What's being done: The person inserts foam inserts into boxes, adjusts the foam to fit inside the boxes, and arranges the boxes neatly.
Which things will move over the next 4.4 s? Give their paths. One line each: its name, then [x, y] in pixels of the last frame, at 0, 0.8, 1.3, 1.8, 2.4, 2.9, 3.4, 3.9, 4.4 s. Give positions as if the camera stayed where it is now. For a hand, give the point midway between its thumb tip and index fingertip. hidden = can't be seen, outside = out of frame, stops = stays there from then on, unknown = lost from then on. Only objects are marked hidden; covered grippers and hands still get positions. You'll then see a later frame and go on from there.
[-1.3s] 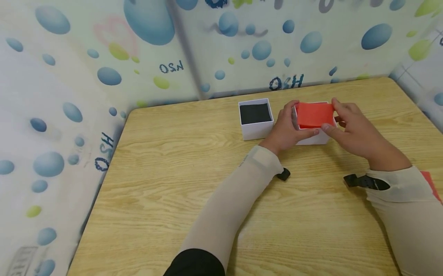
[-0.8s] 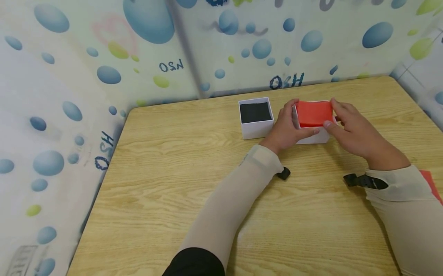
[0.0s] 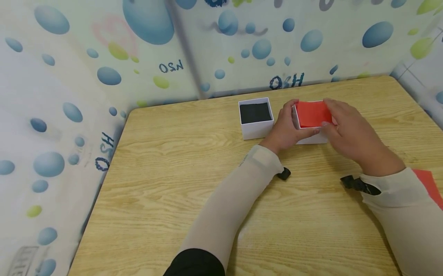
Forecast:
right hand: [320, 112] [305, 127] [313, 129] [314, 129] [316, 132] [310, 131] [309, 132] [313, 125] [330, 121]

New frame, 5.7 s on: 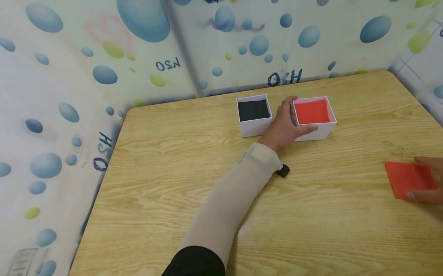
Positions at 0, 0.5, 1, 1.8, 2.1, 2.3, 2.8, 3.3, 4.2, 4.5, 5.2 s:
red foam sheet: hidden hidden hidden [376, 143] [363, 131] [353, 127] [333, 114] [319, 107] [314, 111] stops

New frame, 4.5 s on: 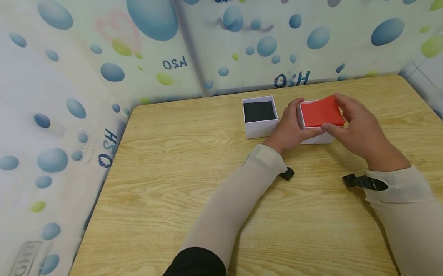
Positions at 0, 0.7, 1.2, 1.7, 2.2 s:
right hand: [326, 109] [317, 132] [314, 136] [311, 135] [310, 137]

